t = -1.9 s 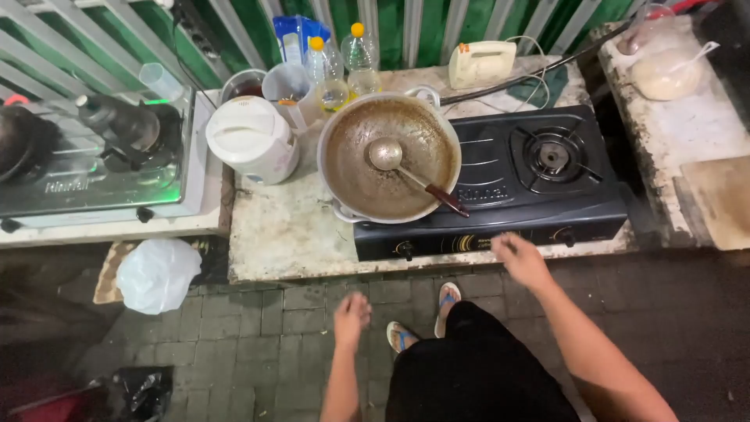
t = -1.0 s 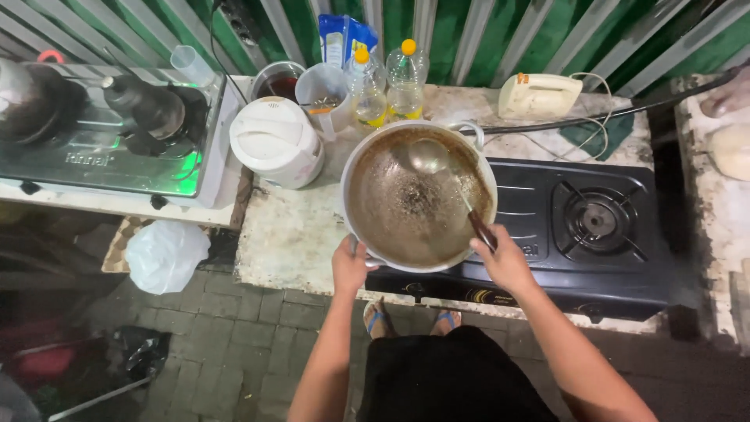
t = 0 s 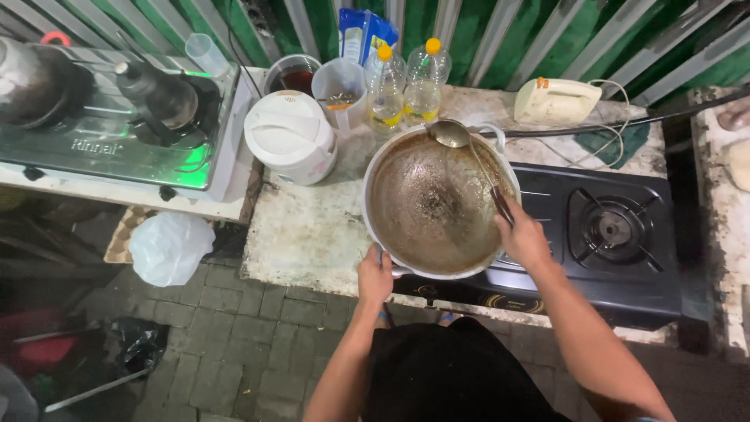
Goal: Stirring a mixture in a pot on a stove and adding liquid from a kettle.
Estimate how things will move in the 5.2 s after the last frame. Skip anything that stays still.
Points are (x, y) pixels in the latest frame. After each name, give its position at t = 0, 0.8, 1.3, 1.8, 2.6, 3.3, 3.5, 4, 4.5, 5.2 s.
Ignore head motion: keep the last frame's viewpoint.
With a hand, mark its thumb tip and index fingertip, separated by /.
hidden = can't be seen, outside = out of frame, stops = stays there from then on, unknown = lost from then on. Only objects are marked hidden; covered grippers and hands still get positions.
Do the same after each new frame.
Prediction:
metal ladle with dark brown handle: (480, 166) (481, 161) (449, 210) (448, 215) (487, 217) (500, 253) (464, 252) (473, 237) (482, 230) (483, 234)
black gooseneck kettle: (158, 96) (158, 96) (158, 96) (158, 96) (158, 96) (145, 93) (153, 88) (138, 114) (358, 165) (397, 136)
left hand: (390, 253)/(384, 243) (386, 249)/(384, 246) (388, 252)/(383, 245) (383, 245)/(388, 241) (385, 239)/(384, 245) (166, 115)/(162, 127) (149, 100)/(148, 99) (83, 134)/(75, 145) (365, 175)/(342, 167) (409, 185)/(400, 183)
right hand: (496, 217)/(505, 199) (500, 214)/(505, 192) (502, 240)/(493, 217) (500, 243)/(487, 221) (539, 247)/(527, 226) (513, 311)/(511, 298) (472, 303)/(469, 324) (487, 284)/(494, 288) (495, 274)/(506, 258) (498, 279)/(504, 262)

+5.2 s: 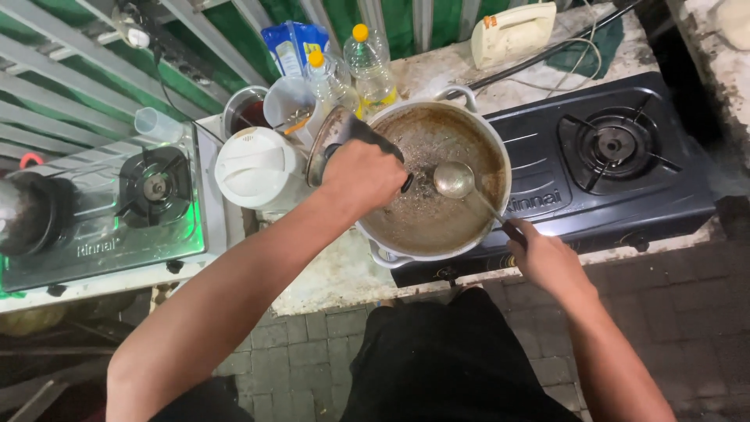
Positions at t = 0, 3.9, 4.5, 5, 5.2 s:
metal ladle with dark brown handle: (483, 202) (436, 212) (479, 177) (493, 125) (498, 123)
black gooseneck kettle: (352, 143) (128, 180) stops
round silver kettle: hidden hidden (315, 199) (376, 154) (390, 148)
right hand: (511, 244)/(513, 223) (429, 283)/(453, 271) (505, 221)/(517, 205) (529, 157)/(526, 135) (532, 155)/(532, 135)

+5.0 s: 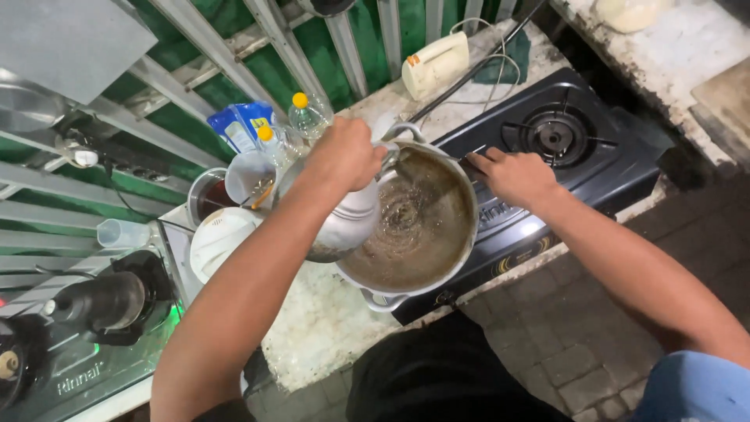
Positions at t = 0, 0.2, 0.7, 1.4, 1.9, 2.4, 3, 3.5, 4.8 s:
metal ladle with dark brown handle: (439, 157) (444, 155) (463, 154) (479, 227) (462, 168) (479, 184) (479, 203) (457, 169) (465, 167)
round silver kettle: (337, 216) (350, 206) (367, 187) (359, 223) (358, 211) (367, 186) (355, 188) (353, 191) (349, 183)
left hand: (382, 155)/(364, 157) (402, 149)/(386, 146) (425, 139)/(414, 138) (430, 190)/(408, 200) (420, 174)/(409, 172) (432, 154)/(431, 154) (417, 151)/(420, 152) (415, 145)/(416, 155) (391, 125)/(400, 128)
right hand: (481, 177)/(473, 157) (484, 174)/(478, 156) (507, 183)/(500, 164) (521, 252)/(521, 236) (511, 197)/(506, 179) (519, 211)/(516, 194) (521, 227)/(536, 221) (501, 192)/(492, 176) (525, 177)/(500, 162)

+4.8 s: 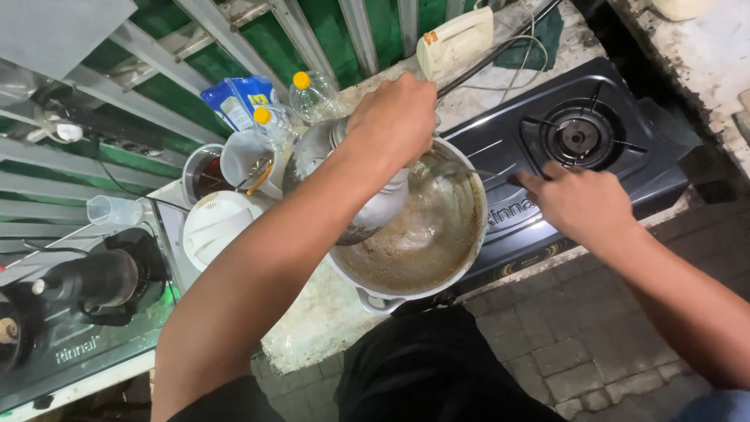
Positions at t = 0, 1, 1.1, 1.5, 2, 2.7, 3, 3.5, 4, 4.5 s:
metal ladle with dark brown handle: (480, 173) (474, 162) (450, 150) (406, 187) (449, 197) (420, 241) (471, 219) (397, 260) (390, 232) (429, 216)
round silver kettle: (352, 188) (312, 212) (313, 214) (287, 245) (265, 267) (267, 267) (253, 304) (293, 328) stops
left hand: (403, 125)/(412, 129) (331, 125)/(338, 124) (328, 126)/(338, 124) (307, 149)/(307, 152) (303, 185)/(304, 189) (277, 240)/(259, 250) (233, 316)/(227, 318) (270, 339)/(271, 347) (342, 317)/(341, 315) (378, 300)/(379, 291)
right hand: (545, 189)/(520, 169) (519, 176)/(511, 152) (502, 166)/(493, 145) (445, 211)/(437, 194) (490, 221)/(481, 203) (472, 260)/(457, 242) (522, 241)/(509, 221) (433, 276)/(434, 263) (440, 256)/(429, 240) (487, 215)/(466, 204)

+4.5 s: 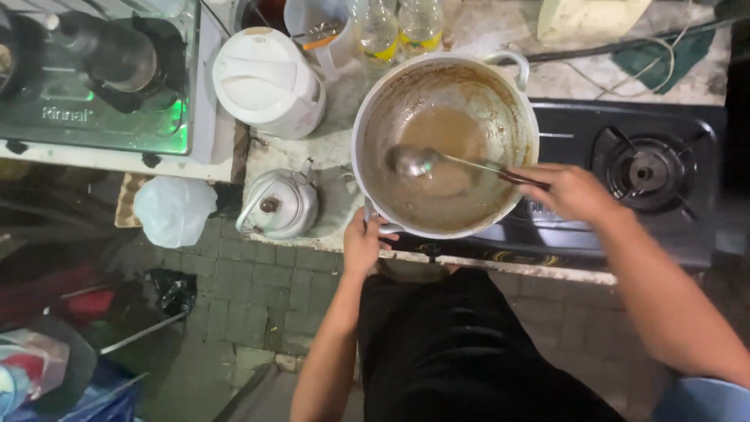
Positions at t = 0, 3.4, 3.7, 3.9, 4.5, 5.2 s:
metal ladle with dark brown handle: (466, 164) (450, 194) (480, 183) (484, 188) (488, 183) (445, 176)
right hand: (522, 191)/(508, 171) (500, 231)/(496, 233) (504, 233)/(509, 207) (508, 242)/(514, 216) (487, 249)/(505, 229) (459, 245)/(442, 247)

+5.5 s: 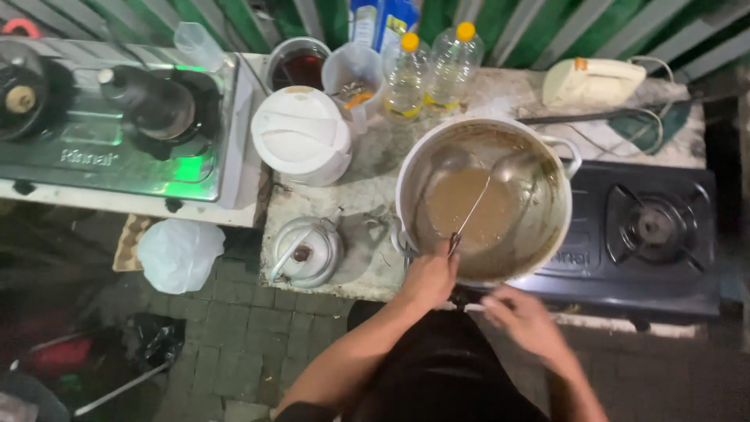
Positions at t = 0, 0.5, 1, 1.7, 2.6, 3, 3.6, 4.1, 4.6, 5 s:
metal ladle with dark brown handle: (477, 205) (441, 248) (423, 244) (463, 234) (499, 229) (502, 221) (472, 205) (478, 217) (491, 219) (490, 221)
orange spatula: (357, 100) (349, 97) (362, 66) (551, 190) (534, 203) (520, 214) (550, 199) (534, 185) (512, 205) (502, 221)
left hand: (459, 259)/(451, 254) (427, 283)/(423, 284) (398, 279)/(396, 283) (455, 268)/(440, 263) (487, 278)/(481, 269) (495, 271)/(479, 261) (459, 255)/(448, 251) (470, 269)/(457, 260) (485, 272)/(467, 256) (483, 270)/(463, 254)
right hand: (490, 298)/(495, 317) (351, 94)/(351, 101) (372, 60)/(369, 60) (574, 230)/(575, 219) (569, 249)/(554, 215) (539, 241)/(531, 219) (592, 237)/(569, 216) (581, 225)/(555, 195) (537, 236)/(528, 212) (522, 243)/(517, 219)

